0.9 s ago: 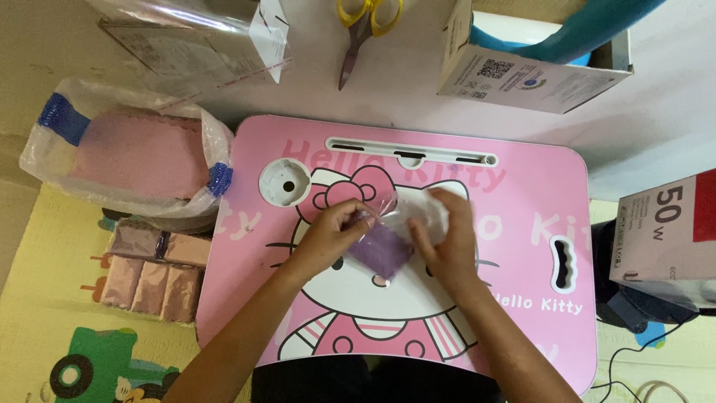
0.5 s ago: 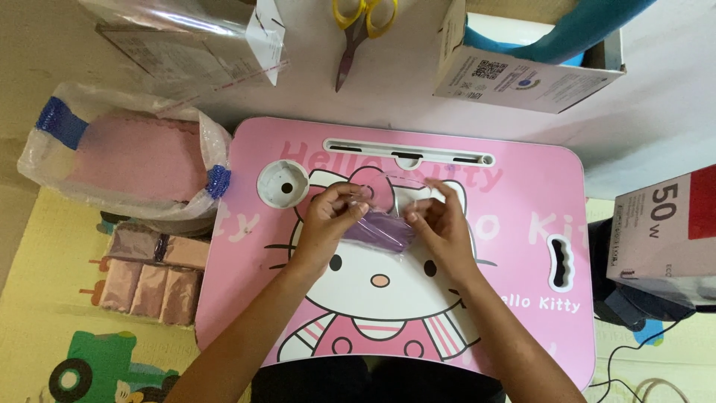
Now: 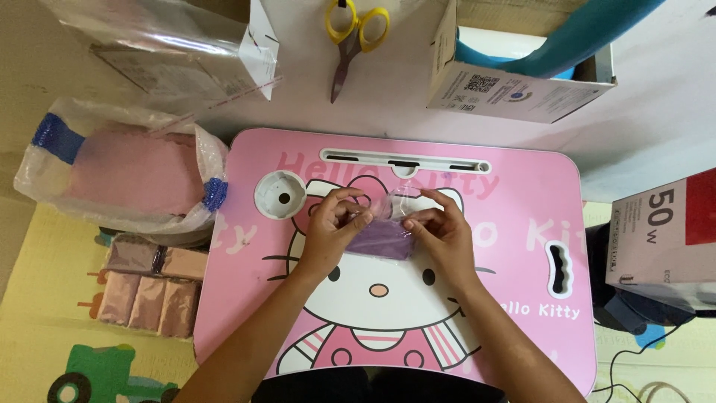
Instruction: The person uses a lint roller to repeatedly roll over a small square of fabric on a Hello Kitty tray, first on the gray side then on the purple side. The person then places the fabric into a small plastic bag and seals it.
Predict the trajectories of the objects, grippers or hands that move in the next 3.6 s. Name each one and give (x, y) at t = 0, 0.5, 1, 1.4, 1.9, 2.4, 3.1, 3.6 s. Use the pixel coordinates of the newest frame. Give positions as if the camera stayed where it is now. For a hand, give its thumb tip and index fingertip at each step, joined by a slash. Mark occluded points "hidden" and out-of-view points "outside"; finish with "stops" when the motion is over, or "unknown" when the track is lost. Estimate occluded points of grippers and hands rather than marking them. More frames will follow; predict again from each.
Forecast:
small clear plastic bag with purple fabric: (381, 234) (390, 238) (392, 235) (397, 228) stops
left hand: (370, 218)/(363, 195) (379, 219)/(374, 192) (376, 217)/(369, 194) (374, 214)/(380, 205) (365, 207)/(371, 199) (366, 208)/(374, 200) (360, 210)/(368, 203) (362, 208)/(370, 210)
right hand: (405, 225)/(422, 189) (411, 224)/(436, 191) (416, 222)/(429, 187) (429, 216)/(417, 205) (428, 214)/(414, 200) (430, 211)/(415, 194) (435, 213)/(424, 200) (435, 218)/(428, 219)

